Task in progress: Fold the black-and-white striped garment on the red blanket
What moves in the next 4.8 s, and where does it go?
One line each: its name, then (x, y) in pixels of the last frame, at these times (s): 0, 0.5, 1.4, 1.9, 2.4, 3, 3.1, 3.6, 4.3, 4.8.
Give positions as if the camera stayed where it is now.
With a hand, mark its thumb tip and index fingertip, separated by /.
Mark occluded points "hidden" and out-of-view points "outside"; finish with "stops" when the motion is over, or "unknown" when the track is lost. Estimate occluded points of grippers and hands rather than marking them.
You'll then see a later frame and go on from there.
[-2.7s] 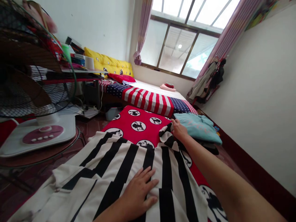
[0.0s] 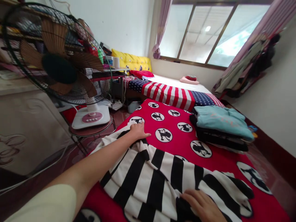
black-and-white striped garment: (164, 179) (156, 177) (158, 181) (167, 161) (163, 160) (164, 163) (166, 162) (175, 163) (163, 160) (161, 159)
left hand: (151, 135)/(144, 126) (132, 124)/(133, 121) (135, 139)/(134, 132) (143, 129)/(138, 126) (174, 167)/(180, 154) (172, 159)/(176, 153) (172, 155)/(176, 151) (183, 172)/(182, 123) (165, 162)/(157, 159) (149, 125)/(146, 121)

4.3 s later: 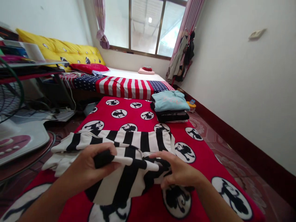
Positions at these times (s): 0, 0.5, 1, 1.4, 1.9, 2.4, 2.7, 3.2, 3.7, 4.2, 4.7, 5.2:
black-and-white striped garment: (120, 160) (127, 156) (126, 157) (122, 157) (121, 158) (120, 157) (123, 156) (124, 156) (123, 157) (120, 156) (129, 157) (126, 153)
left hand: (120, 162)/(112, 163) (107, 127)/(102, 123) (101, 124)/(99, 120) (99, 132)/(99, 125) (145, 153)/(145, 138) (142, 146)/(140, 136) (137, 138)/(135, 132) (132, 132)/(130, 131) (144, 152)/(147, 141) (144, 161)/(150, 155) (150, 169)/(149, 150) (96, 147)/(96, 141)
right hand: (161, 188)/(151, 159) (158, 135)/(159, 138) (156, 136)/(158, 140) (155, 135)/(157, 140) (156, 134)/(158, 137) (163, 140)/(163, 134) (173, 140)/(172, 138) (165, 136)/(167, 138) (162, 143)/(159, 142) (159, 143)/(157, 141) (159, 137)/(157, 137) (138, 150)/(133, 146)

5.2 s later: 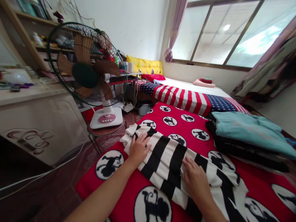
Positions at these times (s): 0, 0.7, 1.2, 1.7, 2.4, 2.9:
black-and-white striped garment: (173, 163) (176, 165) (207, 175) (221, 200) (211, 198) (210, 199)
left hand: (151, 143)/(151, 137) (122, 137)/(124, 132) (131, 138)/(133, 131) (202, 168)/(202, 155) (204, 179)/(203, 163) (203, 169)/(200, 154)
right hand: (186, 168)/(180, 160) (137, 144)/(140, 133) (213, 167)/(215, 162) unknown

